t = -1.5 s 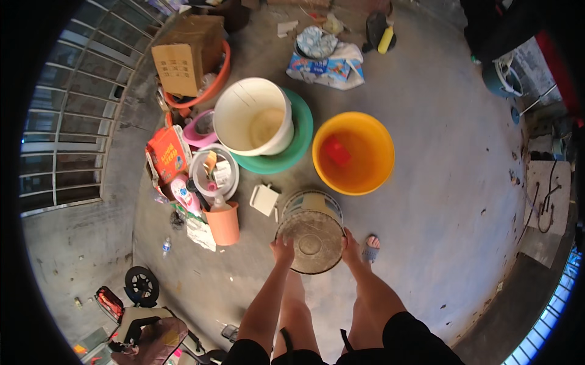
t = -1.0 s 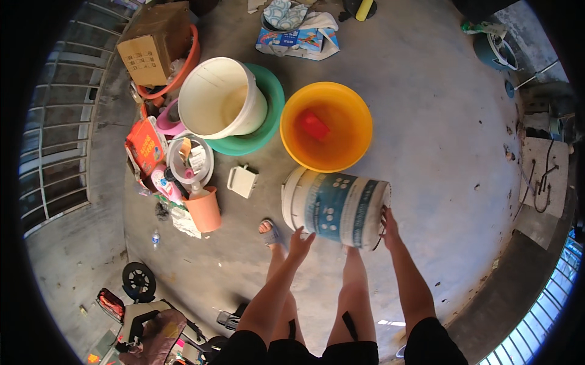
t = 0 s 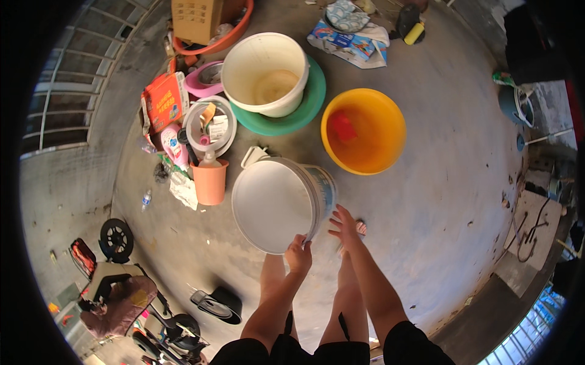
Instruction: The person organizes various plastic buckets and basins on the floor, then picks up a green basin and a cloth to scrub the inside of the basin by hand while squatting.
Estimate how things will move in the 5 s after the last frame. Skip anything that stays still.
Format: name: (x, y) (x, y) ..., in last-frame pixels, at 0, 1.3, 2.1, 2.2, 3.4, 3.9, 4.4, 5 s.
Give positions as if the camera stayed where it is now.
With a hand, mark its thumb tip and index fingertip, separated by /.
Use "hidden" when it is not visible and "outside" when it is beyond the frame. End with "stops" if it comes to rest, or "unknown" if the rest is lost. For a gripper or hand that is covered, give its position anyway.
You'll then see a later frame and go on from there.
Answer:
white bucket with blue label: (282, 204) (257, 197) stops
cream plastic bucket: (265, 74) (265, 74) (274, 68) (275, 69) (157, 221) (90, 282) (131, 288) (113, 302)
left hand: (309, 242)/(304, 239) (233, 244)/(226, 236) (262, 203)/(259, 196) (261, 204)/(257, 197) (205, 276)/(201, 266) (140, 298)/(145, 278) (175, 327)/(178, 311) (193, 327)/(192, 304)
right hand: (340, 208)/(338, 206) (299, 134)/(301, 137) (341, 90)/(335, 94) (355, 93)/(349, 95) (293, 216)/(298, 199) (178, 299)/(175, 267) (167, 260)/(171, 242) (105, 262)/(113, 236)

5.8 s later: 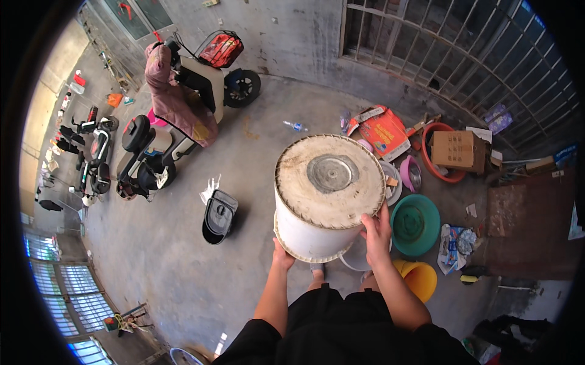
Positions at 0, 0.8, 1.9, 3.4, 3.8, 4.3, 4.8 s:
white bucket with blue label: (356, 257) (356, 257) (359, 243) (378, 244) (333, 229) (304, 236) (300, 229)
cream plastic bucket: (327, 196) (325, 201) (295, 216) (319, 218) stops
left hand: (275, 237)/(290, 232) (272, 239)/(291, 233) (288, 231)/(274, 236) (351, 263)/(347, 258) (312, 271)/(303, 261) (289, 271)/(284, 265) (317, 266)/(300, 259)
right hand: (365, 217)/(382, 196) (365, 221)/(382, 205) (375, 254)/(373, 259) (397, 274)/(396, 271) (372, 260)/(372, 255) (340, 254)/(342, 249) (336, 252)/(336, 251)

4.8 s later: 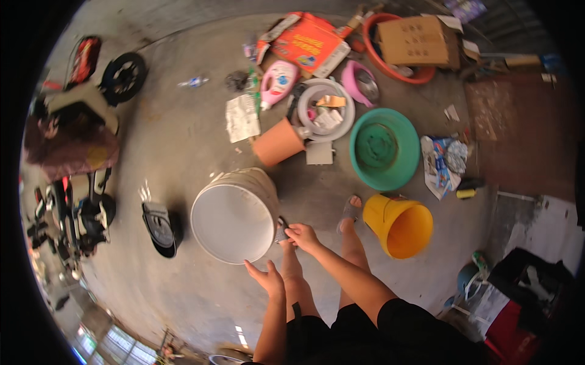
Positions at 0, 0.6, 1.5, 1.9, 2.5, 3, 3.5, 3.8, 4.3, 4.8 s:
yellow bucket: (400, 225) (401, 228) (384, 217) (337, 247) (250, 284) (196, 269) (212, 234) (229, 230) (239, 218) (235, 224)
red water scoop: hidden (385, 223) (368, 202) (327, 201) (194, 269) (123, 297) (135, 290) (160, 279) (199, 262) (222, 240)
left hand: (267, 263)/(245, 261) (340, 238)/(340, 230) (360, 232)/(355, 214) (321, 227)/(311, 216) (203, 326)/(189, 312) (161, 342)/(148, 330) (169, 337)/(157, 326) (186, 320)/(178, 313) (213, 277)/(222, 275) (234, 256)/(242, 247)
right hand: (287, 231)/(289, 227) (380, 245)/(374, 241) (395, 260)/(402, 249) (383, 272)/(395, 249) (344, 282)/(354, 246) (274, 258)/(274, 243) (272, 232)/(273, 219) (283, 233)/(290, 222) (284, 225)/(295, 222) (294, 230)/(291, 224)

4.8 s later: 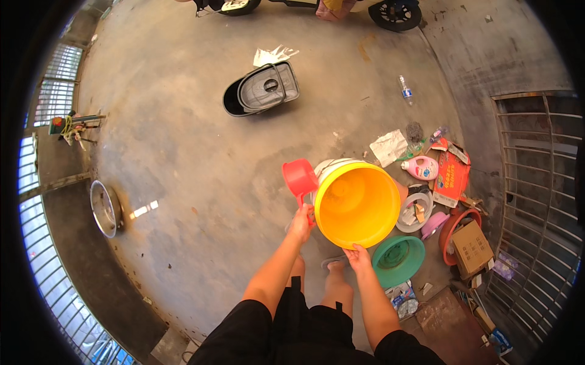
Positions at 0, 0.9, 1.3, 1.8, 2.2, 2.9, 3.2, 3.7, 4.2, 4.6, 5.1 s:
red water scoop: (300, 178) (282, 181) (307, 196) (336, 200) (336, 210) hidden hidden hidden hidden (364, 221) (364, 221)
green basin: (398, 260) (398, 260) (398, 260) (398, 260) (398, 260) (398, 260) (398, 260) (399, 262) (399, 280) (432, 302) (454, 310)
left hand: (305, 205)/(312, 206) (297, 197)/(308, 200) (322, 230)/(330, 236) (328, 236)/(328, 238) (324, 237)/(317, 234) (356, 272)/(359, 265) (356, 268)/(356, 263) (358, 263)/(357, 258) (373, 268)/(374, 263) (409, 282)/(402, 267) (424, 304)/(426, 294)
right hand: (354, 245)/(353, 239) (355, 246)/(354, 241) (366, 247)/(358, 247) (378, 263)/(366, 256) (356, 264)/(353, 262) (358, 280)/(356, 279) (360, 271)/(357, 271) (373, 273)/(370, 271) (370, 298)/(366, 298) (391, 331)/(391, 328) (417, 349)/(418, 344)

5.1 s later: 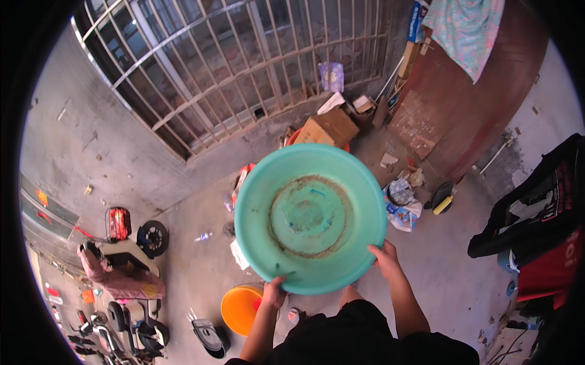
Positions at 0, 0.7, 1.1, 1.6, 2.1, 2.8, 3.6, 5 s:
green basin: (310, 218) (372, 220) (443, 196) (498, 157) (517, 150) (562, 207) (561, 245) (509, 183)
black printed T-shirt on hanger: (528, 203) (528, 203) (528, 203) (528, 203) (543, 201) (562, 277) hidden hidden
left hand: (283, 280)/(282, 271) (327, 279)/(326, 267) (402, 254)/(402, 247) (477, 204)/(476, 201) (495, 183)/(492, 179) (542, 232)/(539, 225) (542, 253)/(539, 253) (507, 193)/(503, 194)
right hand: (372, 246)/(371, 240) (445, 271)/(452, 264) (537, 264)/(545, 260) unknown

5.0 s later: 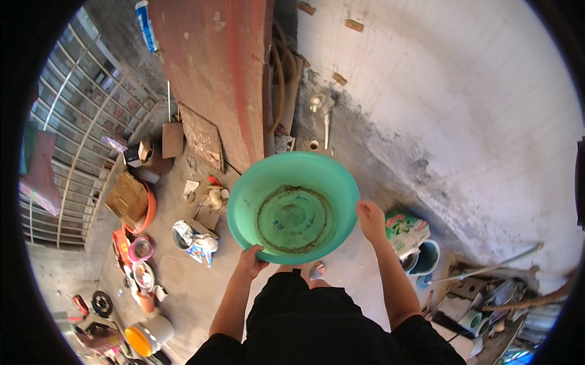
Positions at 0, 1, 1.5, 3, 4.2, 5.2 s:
green basin: (293, 208) (316, 161) (311, 162) (315, 155) (310, 162) (312, 164)
left hand: (261, 245)/(262, 244) (329, 200)/(324, 202) (318, 202)/(314, 203) (318, 193)/(318, 196) (322, 204)/(317, 203) (319, 207)/(315, 207)
right hand: (359, 209)/(359, 205) (311, 120)/(313, 118) (318, 124)/(317, 121) (326, 119)/(316, 110) (330, 125)/(318, 116) (327, 124)/(316, 114)

